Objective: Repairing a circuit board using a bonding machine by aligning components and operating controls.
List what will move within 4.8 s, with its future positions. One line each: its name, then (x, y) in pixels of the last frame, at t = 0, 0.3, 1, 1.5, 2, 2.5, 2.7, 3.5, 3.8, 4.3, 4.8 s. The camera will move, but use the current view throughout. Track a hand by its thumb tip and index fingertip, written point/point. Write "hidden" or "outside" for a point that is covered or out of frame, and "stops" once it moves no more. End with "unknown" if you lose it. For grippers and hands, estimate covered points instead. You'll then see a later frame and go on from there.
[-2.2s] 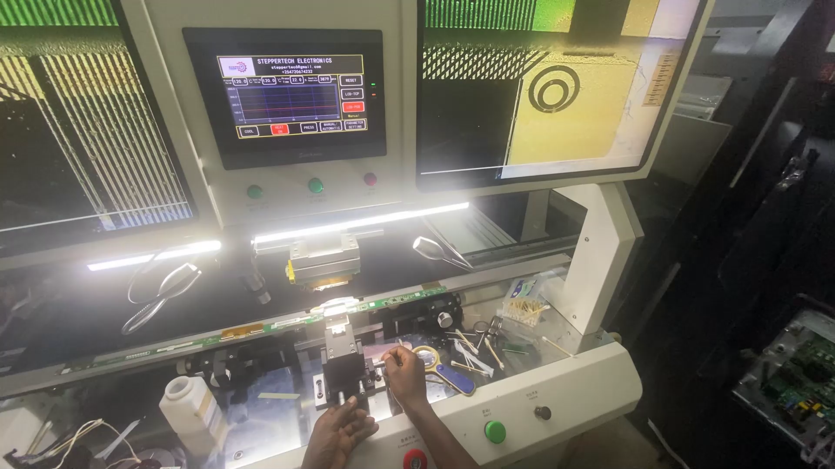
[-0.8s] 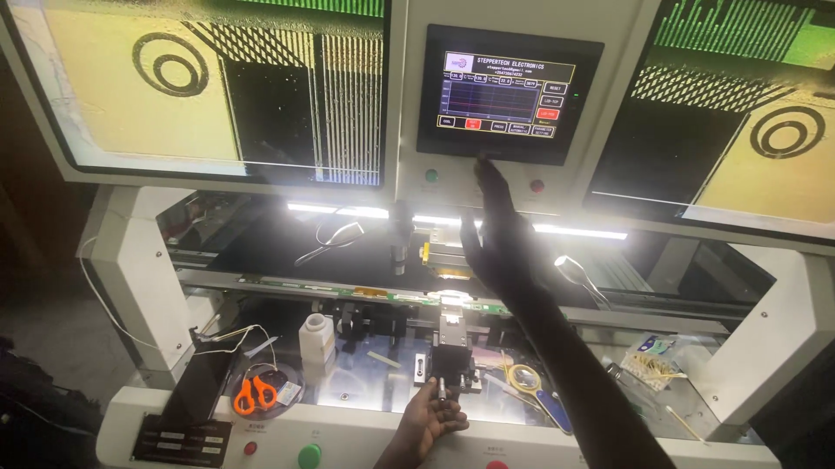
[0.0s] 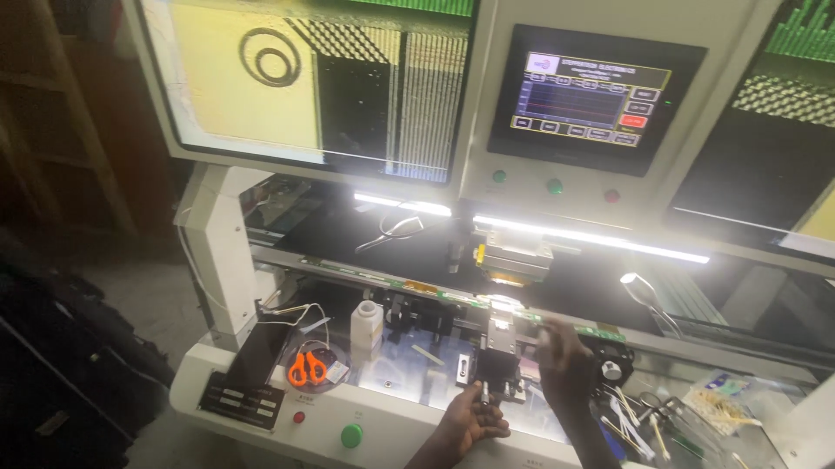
right hand: (554, 331)/(542, 325) (544, 387)/(538, 382) (534, 374)/(527, 382) (533, 374)/(528, 379) (532, 373)/(527, 375) (532, 371)/(525, 373) (534, 370)/(527, 373) (540, 370)/(535, 377) stops

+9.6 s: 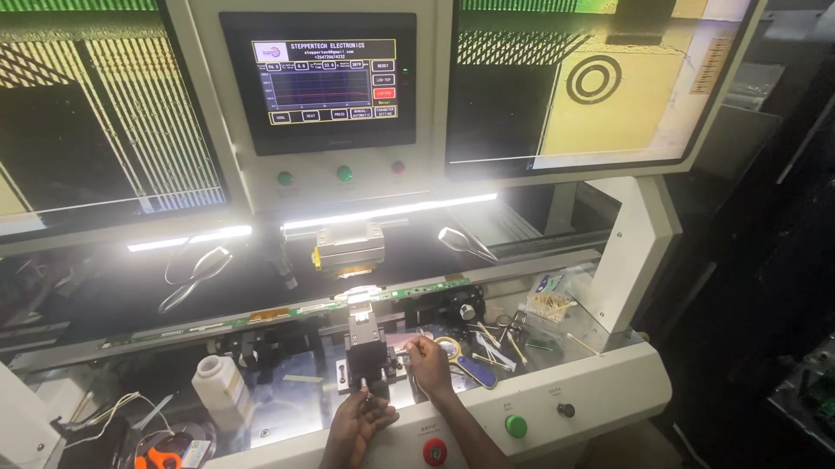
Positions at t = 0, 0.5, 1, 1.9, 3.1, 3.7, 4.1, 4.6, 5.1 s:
left hand: (365, 387)/(374, 394) (364, 388)/(375, 397) (380, 381)/(383, 389) (387, 374)/(392, 387) (386, 374)/(391, 383) stops

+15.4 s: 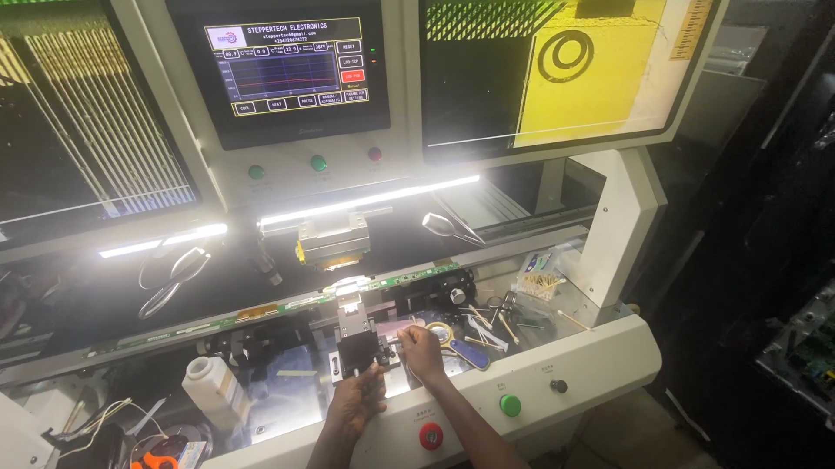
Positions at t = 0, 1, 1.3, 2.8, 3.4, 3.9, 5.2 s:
right hand: (400, 330)/(409, 348) (402, 336)/(396, 337) (402, 332)/(399, 344) (396, 335)/(390, 340) (403, 334)/(399, 341) stops

